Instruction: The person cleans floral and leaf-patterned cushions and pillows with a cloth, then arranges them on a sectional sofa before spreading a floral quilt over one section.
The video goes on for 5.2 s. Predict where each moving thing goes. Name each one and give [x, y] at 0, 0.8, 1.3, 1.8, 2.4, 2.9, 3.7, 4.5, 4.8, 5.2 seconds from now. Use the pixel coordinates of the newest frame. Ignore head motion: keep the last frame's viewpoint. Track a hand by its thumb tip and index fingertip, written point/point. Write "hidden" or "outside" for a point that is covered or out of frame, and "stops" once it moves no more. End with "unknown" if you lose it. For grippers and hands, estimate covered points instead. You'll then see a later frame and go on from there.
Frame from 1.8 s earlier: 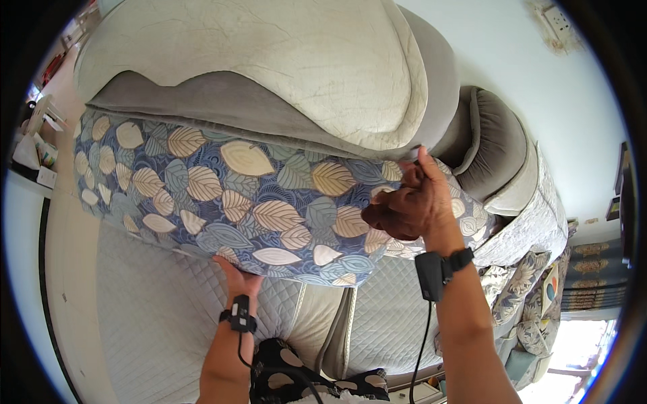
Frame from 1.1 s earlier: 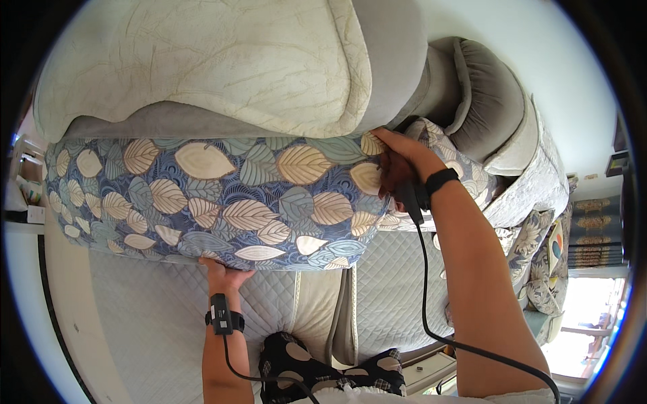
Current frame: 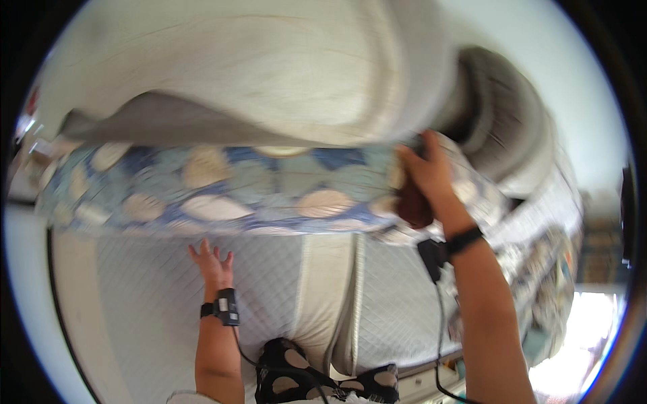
blue leaf-patterned long cushion: [227, 192] [239, 160] [220, 152] [209, 142] [190, 136] [207, 134] [190, 161] [191, 174] [200, 178] [258, 181]
brown cleaning cloth: [412, 202] [460, 229] [418, 260] [346, 192] [334, 195] [339, 204] [334, 206] [309, 204] [280, 203] [337, 360]
left hand: [219, 236]/[209, 238] [181, 156]/[152, 162] [178, 164]/[146, 161] [132, 134]/[112, 131] [97, 121]/[75, 124] [81, 73]/[106, 76] [89, 147]/[74, 156] [124, 169]/[132, 190] [209, 160]/[159, 152] [222, 154]/[159, 136]
right hand: [419, 151]/[435, 137] [469, 180]/[481, 167] [417, 196]/[422, 191] [301, 153]/[317, 161] [297, 156]/[313, 163] [303, 157]/[322, 168] [303, 156]/[313, 150] [283, 154]/[294, 147] [266, 150]/[282, 135] [315, 308]/[325, 305]

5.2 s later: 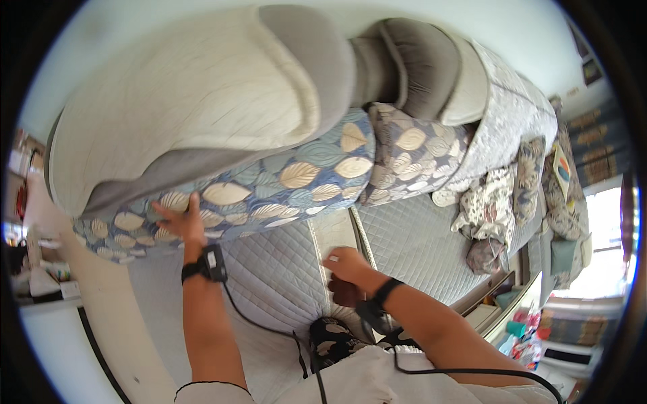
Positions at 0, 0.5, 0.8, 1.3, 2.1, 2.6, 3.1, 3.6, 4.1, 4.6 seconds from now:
blue leaf-patterned long cushion: [233, 200] [291, 189] stops
brown cleaning cloth: [344, 292] [423, 330] [414, 323] [438, 282] [449, 299] [462, 333] [466, 379] hidden hidden hidden
floral and leaf-print reversible quilt: [487, 207] [487, 207] [487, 207] [487, 207] [487, 207] [487, 207] [487, 207] [487, 207] [482, 207] [516, 208]
left hand: [202, 187]/[156, 196] [370, 163]/[371, 122] [344, 159]/[343, 114] [311, 158]/[315, 113] [313, 145]/[324, 102] [411, 287]/[403, 278] [406, 303]/[398, 295] [455, 301]/[449, 296] [428, 344]/[417, 339] [453, 317]/[443, 314]
right hand: [306, 257]/[314, 255] [430, 305]/[429, 308] [418, 311]/[416, 314] [443, 263]/[441, 266] [454, 284]/[451, 288] [474, 330]/[470, 325] [479, 387]/[469, 385] [495, 286]/[484, 287] [490, 240]/[483, 239] [523, 218]/[522, 221]

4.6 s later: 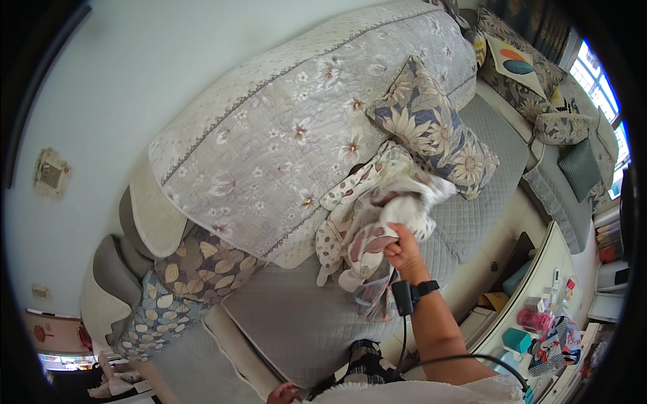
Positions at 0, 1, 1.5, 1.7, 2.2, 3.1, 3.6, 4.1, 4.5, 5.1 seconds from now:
floral and leaf-print reversible quilt: [376, 217] [262, 361] [204, 384] [177, 386] outside outside [249, 403] [249, 390] [256, 399] [281, 398]
left hand: [291, 390]/[292, 384] outside outside outside unknown
right hand: [398, 224]/[399, 229] outside [266, 372]/[257, 366] [284, 342]/[279, 346] [201, 334]/[198, 333] outside outside [311, 401]/[312, 395] [283, 396]/[281, 392] [250, 378]/[254, 377]

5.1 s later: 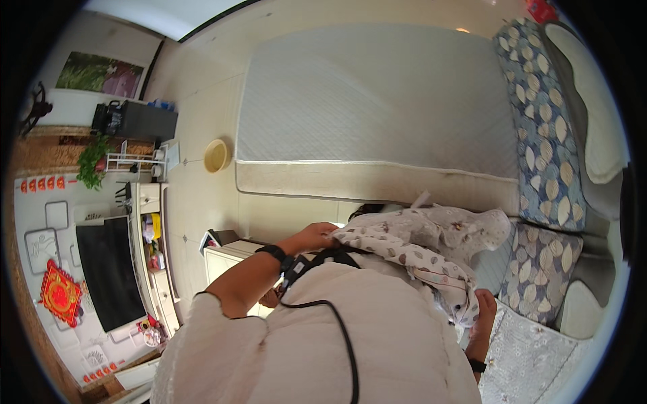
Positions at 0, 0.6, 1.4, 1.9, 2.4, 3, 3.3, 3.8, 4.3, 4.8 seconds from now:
floral and leaf-print reversible quilt: [425, 242] [412, 229] [413, 233] [407, 232] [396, 224] [399, 204] [419, 197] [486, 233] [479, 189] [496, 174]
left hand: [335, 244]/[339, 233] [284, 188]/[287, 178] [261, 181]/[260, 181] [257, 179]/[258, 179] [240, 191]/[239, 193] [317, 212]/[335, 181] [363, 240]/[389, 223] [476, 225]/[494, 227] [500, 95]/[509, 89] [447, 8]/outside
right hand: [478, 293]/[475, 294] [422, 269]/[422, 272] [406, 265]/[406, 271] [392, 263]/[393, 272] [375, 253]/[381, 262] [356, 224]/[358, 218] [381, 226]/[379, 222] [431, 269]/[432, 253] [398, 272]/[404, 233] [567, 283]/[572, 283]

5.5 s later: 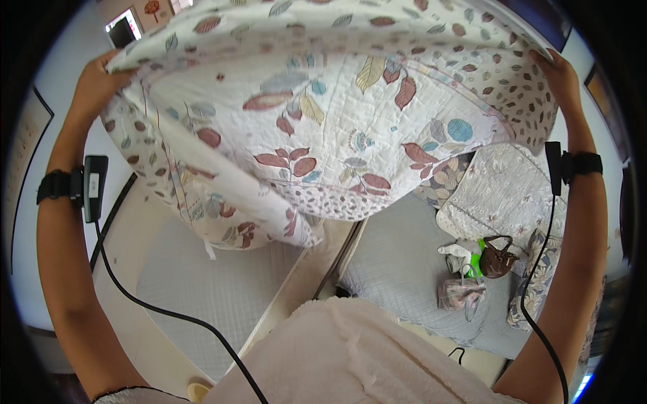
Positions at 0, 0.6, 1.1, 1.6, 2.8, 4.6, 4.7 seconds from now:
floral and leaf-print reversible quilt: [323, 126] [325, 88] [328, 235] [331, 246] [363, 237] [397, 209] [390, 211]
left hand: [127, 77]/[133, 60] [138, 123]/[139, 100] [218, 284]/[220, 278] [225, 308]/[220, 298] [331, 188]/[326, 173] [269, 222]/[265, 218] [268, 232]/[264, 223]
right hand: [531, 52]/[533, 50] [549, 74]/[547, 62] [431, 304]/[424, 286] [406, 325]/[403, 317] [388, 348]/[381, 344] [452, 274]/[466, 280] [440, 288]/[449, 296]

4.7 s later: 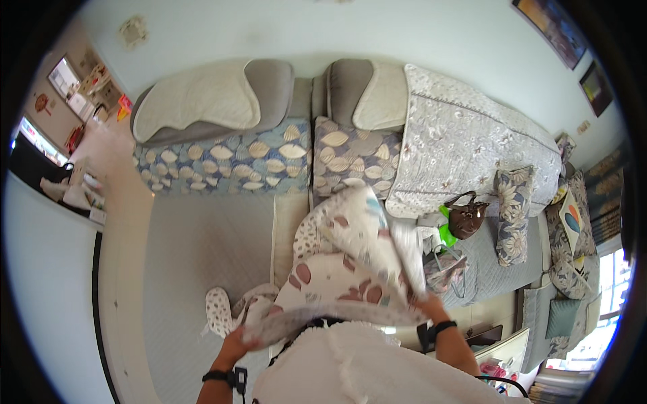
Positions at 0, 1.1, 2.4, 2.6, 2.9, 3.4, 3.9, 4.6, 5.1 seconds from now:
floral and leaf-print reversible quilt: [339, 268] [375, 140] [308, 114] [313, 82] [301, 113] [240, 126] [215, 120] [190, 114] [198, 113]
left hand: [258, 342]/[249, 331] [44, 117]/[51, 101] [128, 70]/[125, 65] [173, 34]/[158, 38] [202, 83]/[205, 69] [231, 76]/[218, 68] [173, 106]/[160, 100] [110, 87]/[94, 84] [209, 85]/[204, 75]
right hand: [409, 303]/[420, 300] [575, 127]/[567, 118] [499, 144]/[490, 143] [466, 59]/[467, 62] [379, 79]/[399, 75] [331, 54]/[330, 38] [233, 88]/[233, 74] stops

